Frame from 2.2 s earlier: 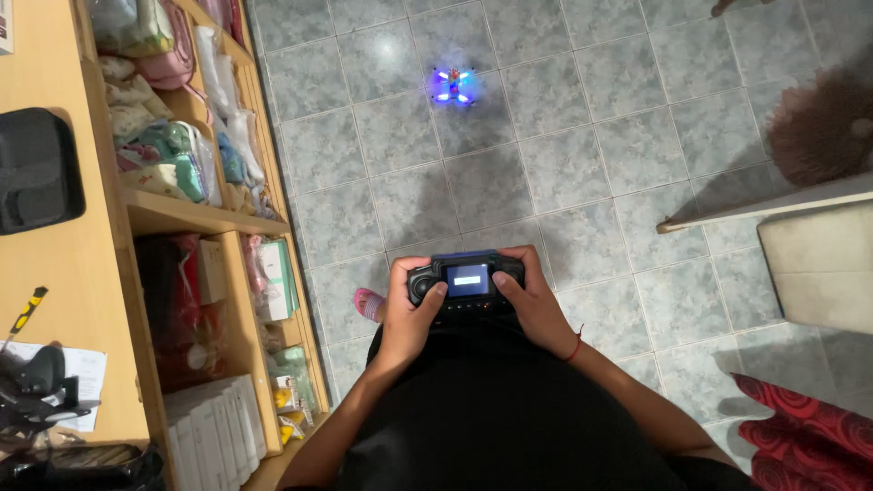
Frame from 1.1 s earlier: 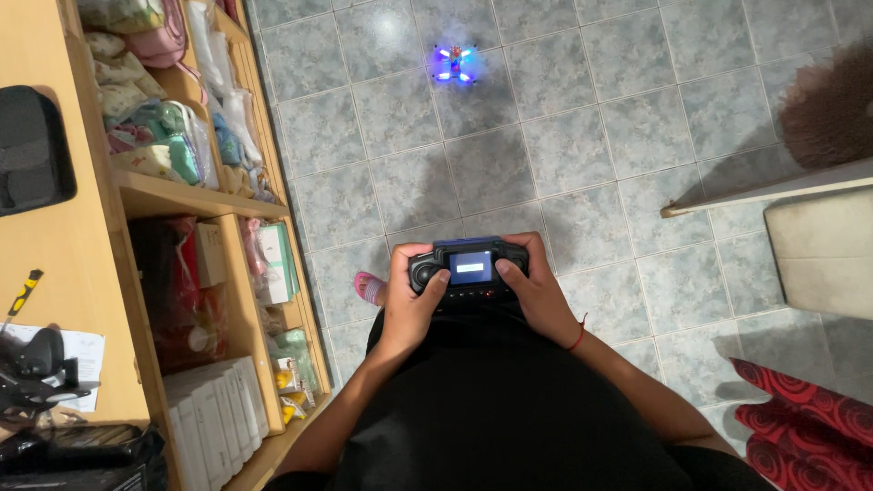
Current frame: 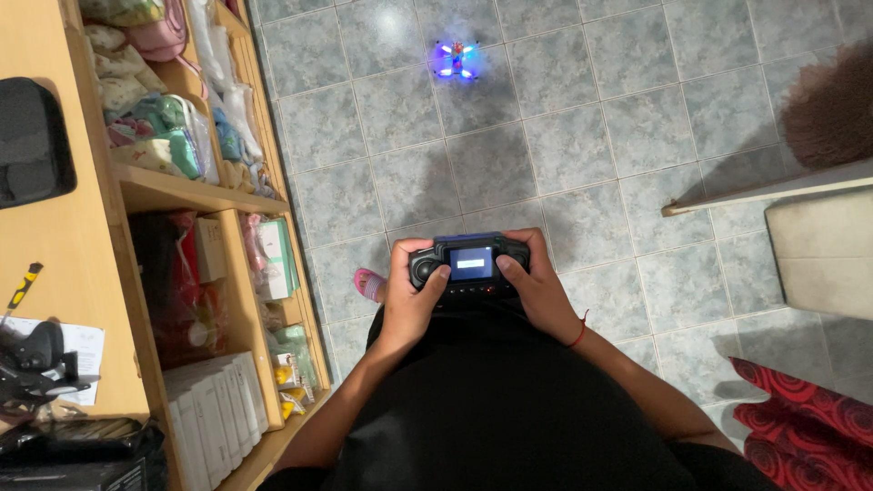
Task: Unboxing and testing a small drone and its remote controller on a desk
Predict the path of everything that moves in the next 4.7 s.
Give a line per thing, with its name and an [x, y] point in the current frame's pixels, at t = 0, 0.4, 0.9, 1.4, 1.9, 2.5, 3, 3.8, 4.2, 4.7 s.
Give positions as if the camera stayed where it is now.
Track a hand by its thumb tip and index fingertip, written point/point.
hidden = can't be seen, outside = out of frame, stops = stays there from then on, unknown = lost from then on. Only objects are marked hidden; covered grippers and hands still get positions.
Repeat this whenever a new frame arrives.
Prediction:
left hand: [447, 269]/[430, 244] [446, 270]/[432, 244] [446, 270]/[431, 245] [429, 265]/[426, 244] [443, 263]/[428, 239] [430, 256]/[430, 235] [424, 281]/[426, 244] [433, 268]/[432, 246] [439, 273]/[434, 248] [440, 271]/[436, 249]
right hand: [502, 258]/[503, 241] [502, 258]/[503, 241] [503, 259]/[504, 240] [518, 263]/[502, 235] [501, 259]/[501, 235] [516, 243]/[502, 232] [519, 279]/[505, 234] [526, 252]/[504, 239] [530, 254]/[506, 243] [523, 263]/[511, 244]

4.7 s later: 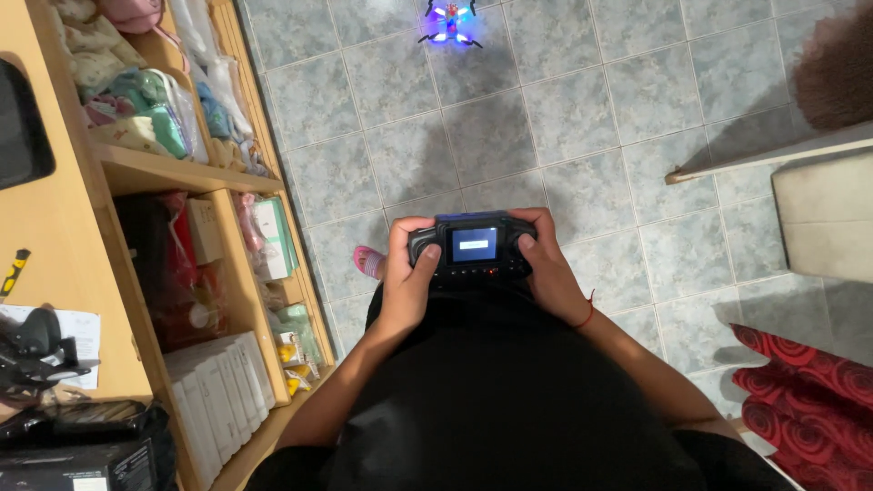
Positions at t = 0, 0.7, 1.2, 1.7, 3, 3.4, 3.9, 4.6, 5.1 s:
black drone remote controller with screen: [473, 248] [475, 249] [475, 248] [473, 248] [472, 244] [471, 240] [470, 237] stops
left hand: [436, 247]/[431, 224] [444, 260]/[434, 224] [447, 260]/[434, 224] [445, 261]/[432, 223] [438, 255]/[430, 221] [417, 238]/[429, 218] [447, 237]/[430, 212] [412, 219]/[430, 208] [415, 218]/[428, 209]
right hand: [522, 236]/[509, 216] [523, 256]/[513, 217] [523, 248]/[512, 216] [521, 250]/[510, 215] [522, 250]/[508, 210] [526, 226]/[507, 207] [501, 233]/[505, 206] [534, 206]/[502, 202] [530, 203]/[502, 208]

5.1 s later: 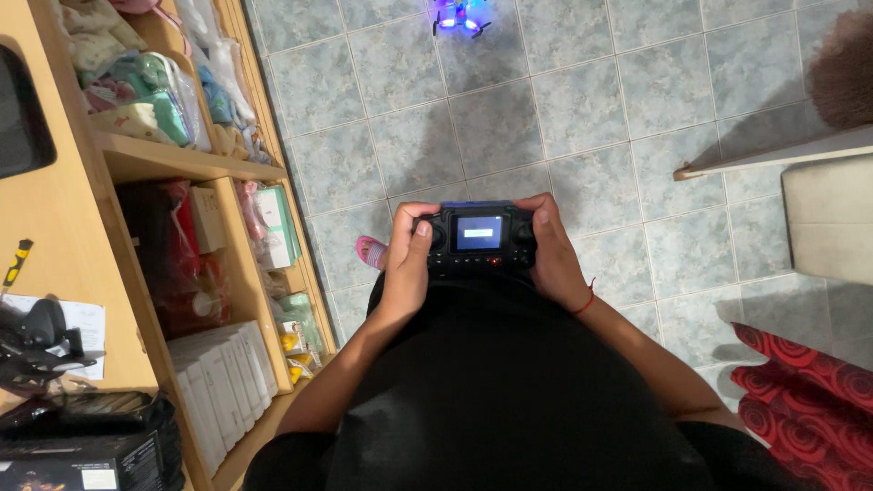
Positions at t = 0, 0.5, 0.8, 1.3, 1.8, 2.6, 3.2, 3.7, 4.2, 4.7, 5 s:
left hand: [425, 220]/[438, 210] [428, 241]/[433, 212] [427, 243]/[433, 214] [423, 235]/[432, 214] [415, 231]/[426, 210] [433, 256]/[430, 210] [414, 245]/[428, 210] [425, 237]/[432, 216] [418, 240]/[430, 221] [424, 245]/[434, 224] [425, 258]/[431, 223]
right hand: [542, 207]/[513, 210] [523, 248]/[511, 204] [525, 247]/[511, 205] [522, 244]/[508, 206] [523, 254]/[506, 201] [524, 244]/[509, 201] [523, 243]/[508, 203] [524, 249]/[510, 210] [525, 257]/[512, 213] stops

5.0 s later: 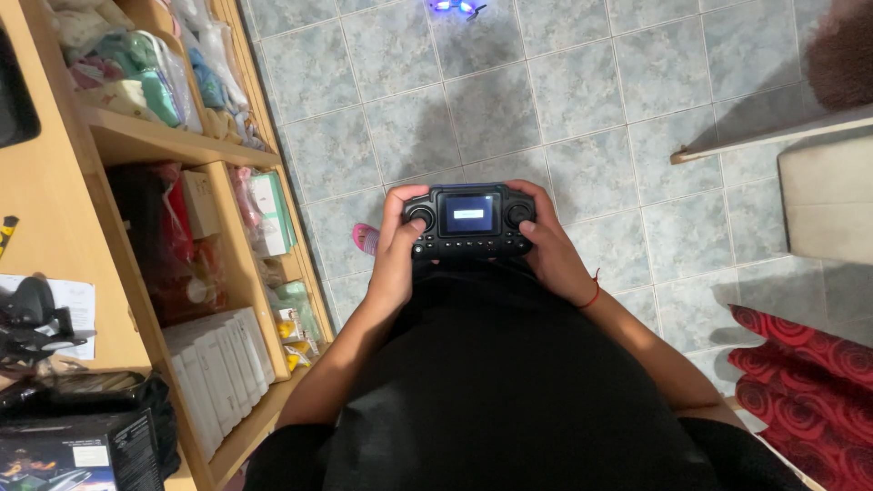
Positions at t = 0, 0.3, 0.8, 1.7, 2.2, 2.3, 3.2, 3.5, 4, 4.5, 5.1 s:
black drone remote controller with screen: [469, 220] [468, 219] [470, 218] [471, 209] [470, 206] [469, 206] [465, 197] [463, 197] [463, 198] [466, 203] [469, 212]
left hand: [420, 225]/[426, 190] [419, 230]/[426, 190] [418, 219]/[429, 188] [416, 206]/[428, 180] [414, 204]/[428, 180] [414, 203]/[427, 179] [408, 196]/[421, 172] [406, 194]/[418, 170] [407, 198]/[417, 172] [410, 204]/[420, 178] [413, 212]/[425, 184]
right hand: [520, 224]/[506, 185] [520, 224]/[506, 183] [525, 207]/[508, 188] [525, 195]/[508, 179] [519, 195]/[506, 173] [522, 207]/[508, 171] [518, 183]/[503, 169] [516, 182]/[499, 168] [517, 181]/[497, 171] [521, 184]/[499, 176] [532, 186]/[505, 177]

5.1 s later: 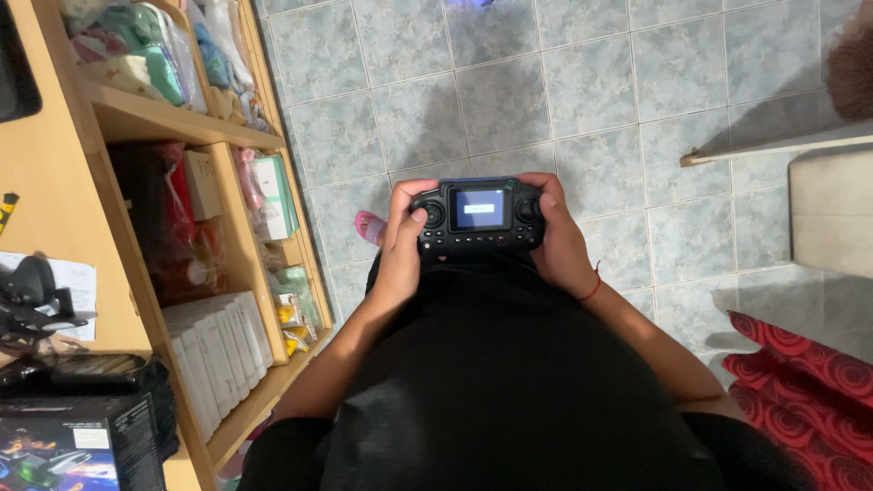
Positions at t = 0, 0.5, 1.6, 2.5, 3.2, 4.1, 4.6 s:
black drone remote controller with screen: [479, 214] [482, 220] [475, 225] [485, 212] [473, 204] [477, 201] [475, 197]
left hand: [422, 212]/[435, 184] [429, 218]/[440, 191] [423, 230]/[432, 195] [443, 232]/[440, 176] [432, 227]/[427, 172] [436, 219]/[433, 168] [434, 220]/[431, 163]
right hand: [545, 191]/[517, 180] [522, 211]/[518, 188] [534, 216]/[515, 188] [529, 244]/[524, 174] [517, 236]/[511, 164] [523, 216]/[517, 163] [522, 215]/[515, 160]

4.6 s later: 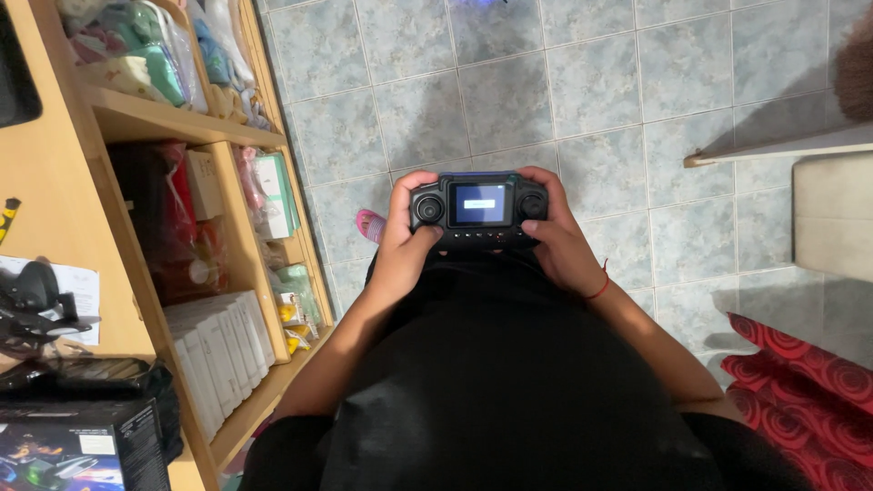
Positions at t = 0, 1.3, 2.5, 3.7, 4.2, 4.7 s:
left hand: [437, 231]/[435, 175] [431, 213]/[431, 189] [434, 249]/[437, 188] [440, 246]/[441, 189] stops
right hand: [526, 228]/[519, 172] [527, 214]/[516, 183] [532, 247]/[523, 185] [534, 245]/[525, 185] stops

